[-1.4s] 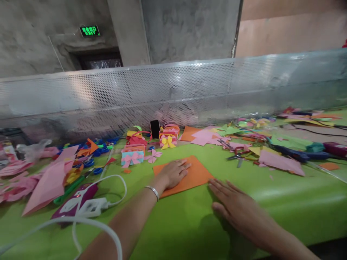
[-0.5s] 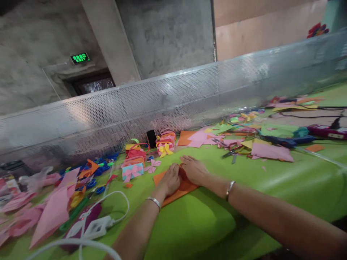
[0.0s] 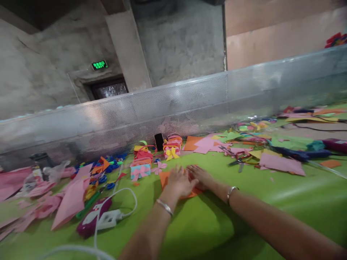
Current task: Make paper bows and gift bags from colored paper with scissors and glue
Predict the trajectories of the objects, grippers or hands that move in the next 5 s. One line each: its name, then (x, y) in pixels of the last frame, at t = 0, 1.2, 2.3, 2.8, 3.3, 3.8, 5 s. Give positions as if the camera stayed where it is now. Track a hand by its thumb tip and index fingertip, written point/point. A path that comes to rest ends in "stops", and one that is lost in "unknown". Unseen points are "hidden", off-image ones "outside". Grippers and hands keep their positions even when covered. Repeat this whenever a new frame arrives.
orange paper sheet: (182, 183) (185, 180) (187, 182) (190, 183) (191, 186) (190, 184) (192, 196)
left hand: (199, 180)/(191, 173) (202, 221)/(194, 202) (174, 183)/(174, 186) (181, 183)/(177, 173) (182, 183)/(178, 173) (187, 207)/(183, 203) (182, 214)/(183, 222)

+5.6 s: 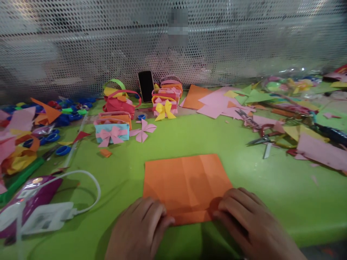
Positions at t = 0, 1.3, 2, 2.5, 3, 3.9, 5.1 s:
orange paper sheet: (186, 188) (187, 187) (185, 189) (186, 190) (195, 184) (195, 183) (194, 179)
left hand: (170, 215)/(162, 223) (167, 211)/(160, 221) (158, 216)/(150, 214) (171, 245)/(177, 222) (174, 216)/(186, 212) (199, 255)/(201, 232) (202, 256)/(209, 230)
right hand: (219, 209)/(217, 216) (223, 227)/(212, 205) (223, 235)/(211, 214) (219, 238)/(210, 214) (243, 243)/(232, 241) (231, 221)/(229, 229) (221, 216)/(227, 220)

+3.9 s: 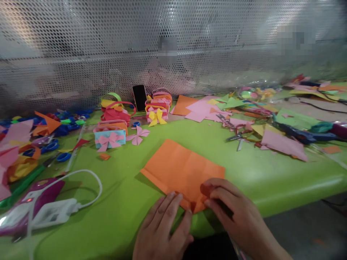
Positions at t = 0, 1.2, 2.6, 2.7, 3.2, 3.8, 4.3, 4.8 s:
orange paper sheet: (183, 173) (182, 171) (180, 210) (181, 210) (184, 210) (184, 213) stops
left hand: (187, 229)/(189, 213) (189, 229)/(195, 209) (170, 187)/(177, 175) (172, 190)/(177, 174) (175, 191)/(177, 176) (176, 189)/(178, 174) (175, 188)/(177, 174) (176, 188)/(179, 169)
right hand: (210, 198)/(209, 205) (203, 197)/(208, 199) (205, 185)/(195, 182) (199, 167)/(193, 162) (187, 160)/(183, 156) (187, 168)/(180, 172) (187, 169)/(183, 175) (187, 171)/(184, 177)

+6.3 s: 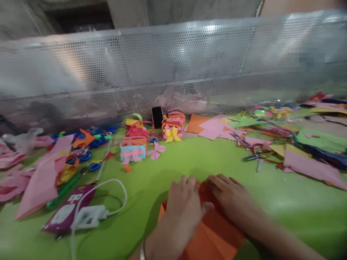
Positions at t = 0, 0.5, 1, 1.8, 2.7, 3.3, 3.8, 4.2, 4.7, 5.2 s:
orange paper sheet: (203, 227) (198, 230) (201, 232) (179, 191) (182, 173) (177, 164) (181, 192) (195, 204) (190, 202) (199, 196)
left hand: (212, 205)/(199, 188) (201, 187)/(193, 192) (164, 220)/(163, 191) (164, 158)/(164, 154) (166, 160)/(164, 160) (160, 146)/(164, 152) (152, 183)/(151, 176) (162, 182)/(155, 178) (158, 175)/(160, 172) (161, 173)/(162, 171)
right hand: (216, 190)/(210, 191) (219, 191)/(209, 190) (216, 189)/(206, 175) (188, 160)/(183, 163) (191, 154)/(186, 145) (198, 151)/(193, 153) (208, 153)/(207, 151) (189, 164)/(183, 149) (199, 170)/(191, 157) (206, 159)/(199, 161)

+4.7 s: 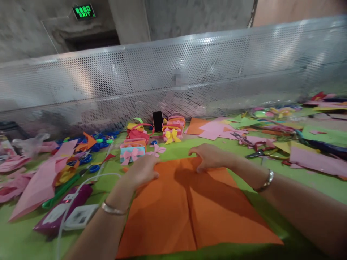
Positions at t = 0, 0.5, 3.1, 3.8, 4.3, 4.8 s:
orange paper sheet: (190, 204) (199, 197) (198, 205) (214, 181) (173, 155) (178, 194)
left hand: (156, 175)/(158, 172) (159, 172)/(160, 171) (146, 195)/(152, 192) (170, 171)/(165, 157) (157, 147)/(153, 146) (161, 180)/(171, 159)
right hand: (199, 169)/(191, 157) (206, 158)/(199, 160) (212, 169)/(207, 177) (209, 156)/(209, 158) (191, 157)/(192, 159) (186, 171)/(180, 174)

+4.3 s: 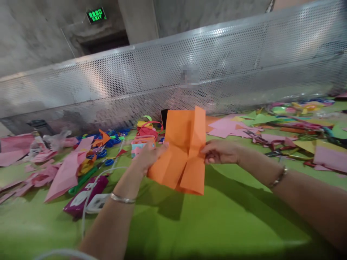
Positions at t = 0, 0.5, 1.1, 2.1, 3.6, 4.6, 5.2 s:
orange paper sheet: (182, 152) (186, 188) (189, 190) (195, 194) (189, 188) (207, 160) (204, 166)
left hand: (167, 143)/(162, 142) (170, 175)/(179, 155) (176, 168)/(184, 153) (183, 177)/(179, 185) (182, 172)/(181, 177) (159, 155)/(156, 160) (160, 151)/(160, 153)
right hand: (200, 154)/(201, 155) (195, 167)/(189, 170) (203, 163)/(188, 148) (201, 178)/(189, 177) (200, 161)/(201, 167) (222, 140)/(228, 144) (210, 159)/(201, 147)

